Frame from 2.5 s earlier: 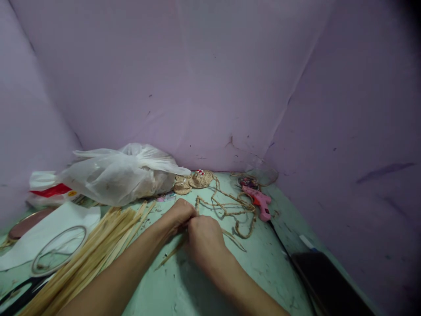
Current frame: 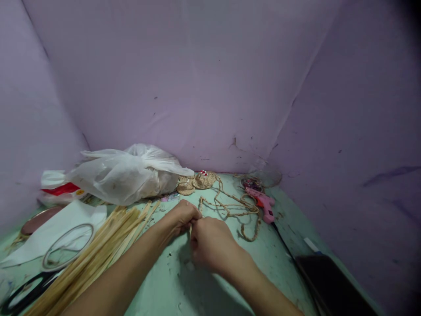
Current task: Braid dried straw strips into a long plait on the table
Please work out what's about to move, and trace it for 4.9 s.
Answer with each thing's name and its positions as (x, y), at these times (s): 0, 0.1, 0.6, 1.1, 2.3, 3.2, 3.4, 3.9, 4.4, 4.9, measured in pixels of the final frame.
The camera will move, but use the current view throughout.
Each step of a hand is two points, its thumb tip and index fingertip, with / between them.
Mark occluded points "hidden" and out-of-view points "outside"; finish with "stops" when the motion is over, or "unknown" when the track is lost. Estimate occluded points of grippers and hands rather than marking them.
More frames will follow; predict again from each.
left hand: (199, 220)/(198, 219) (198, 219)/(197, 219) (195, 221)/(194, 224) (205, 229)/(204, 230) (200, 221)/(196, 220) (203, 235)/(203, 234) (197, 207)/(196, 215) (199, 224)/(197, 227) (198, 223)/(194, 222) (196, 226)/(196, 227)
right hand: (199, 247)/(195, 244) (202, 229)/(201, 233) (199, 218)/(201, 222) (204, 221)/(201, 220) (199, 244)/(197, 242) (204, 224)/(203, 224) (203, 222)/(201, 221) (208, 229)/(204, 227) unknown

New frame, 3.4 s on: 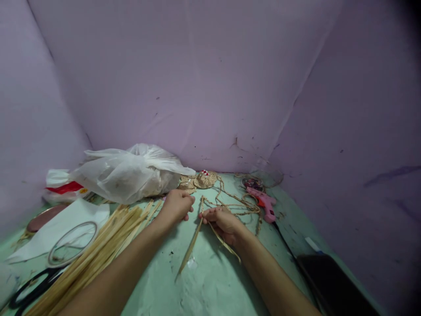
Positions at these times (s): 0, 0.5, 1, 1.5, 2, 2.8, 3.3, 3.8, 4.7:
left hand: (198, 206)/(197, 214) (200, 223)/(199, 225) (200, 222)/(195, 220) (198, 224)/(198, 226) (202, 236)/(203, 236) (199, 225)/(199, 228) (197, 223)/(196, 223) (196, 226)/(197, 228) (201, 222)/(204, 227)

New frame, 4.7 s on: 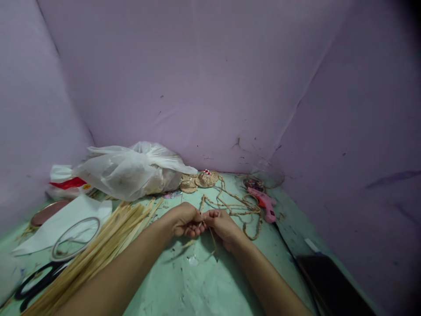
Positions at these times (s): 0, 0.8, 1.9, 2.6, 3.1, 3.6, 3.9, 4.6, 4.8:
left hand: (203, 221)/(205, 226) (203, 224)/(201, 228) (204, 243)/(206, 241) (201, 226)/(199, 227) (201, 229)/(199, 229) (199, 233)/(199, 236) (183, 224)/(180, 230) (153, 206)/(154, 207) (164, 209)/(165, 211)
right hand: (201, 221)/(204, 226) (202, 238)/(201, 238) (207, 228)/(209, 228) (210, 231)/(206, 231) (205, 238)/(204, 240) (205, 228)/(206, 232) stops

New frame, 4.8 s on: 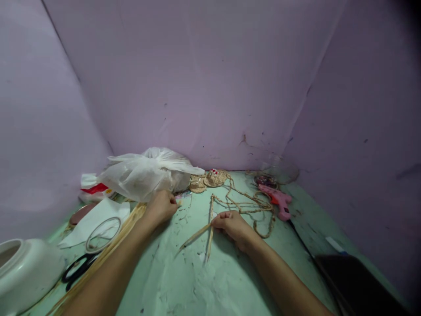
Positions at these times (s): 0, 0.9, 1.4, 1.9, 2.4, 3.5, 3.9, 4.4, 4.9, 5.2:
dried straw strip: (125, 239) (182, 265) (161, 244) (191, 273) (210, 274) (244, 270) (243, 260) (242, 254) (240, 248) (238, 247)
left hand: (175, 208)/(176, 210) (213, 222)/(205, 234) (206, 227)/(204, 231) (208, 231)/(210, 234) (212, 232)/(211, 234) (218, 221)/(213, 229) (214, 223)/(213, 230) (211, 227)/(208, 228) (216, 224)/(215, 230) (212, 225)/(211, 228)

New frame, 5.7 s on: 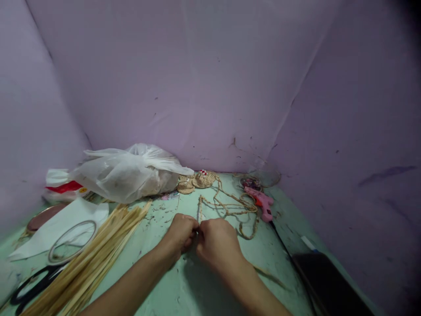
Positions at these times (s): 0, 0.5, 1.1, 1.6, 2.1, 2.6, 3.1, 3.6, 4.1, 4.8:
dried straw strip: (262, 272) (221, 242) (226, 282) (222, 274) (266, 274) (214, 278) (160, 282) (170, 283) (167, 290) (166, 292)
left hand: (197, 230)/(193, 231) (198, 228)/(196, 229) (196, 242)/(197, 245) (197, 225)/(198, 229) (192, 233)/(191, 236) (194, 232)/(189, 231) (194, 233)/(190, 234) (191, 237)/(193, 241) (157, 221)/(157, 225) (159, 217)/(161, 219)
right hand: (202, 239)/(199, 239) (206, 216)/(206, 225) (199, 232)/(196, 232) (198, 229)/(198, 232) (205, 233)/(200, 234) (195, 251)/(191, 248) (205, 222)/(206, 229) (198, 233)/(198, 234) stops

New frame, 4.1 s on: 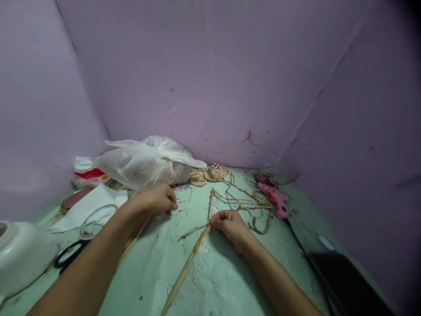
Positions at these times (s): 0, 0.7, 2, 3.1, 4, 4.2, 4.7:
dried straw strip: (184, 271) (184, 273) (186, 267) (188, 267) (190, 262) (190, 261) (192, 265)
dried straw strip: hidden (139, 240) (171, 267) (216, 268) (240, 254) (240, 254) (246, 274)
left hand: (174, 209)/(173, 213) (175, 206)/(177, 207) (204, 222)/(204, 227) (215, 222)/(210, 222) (211, 223)/(211, 226) (210, 225)/(210, 227) (208, 227)/(211, 229)

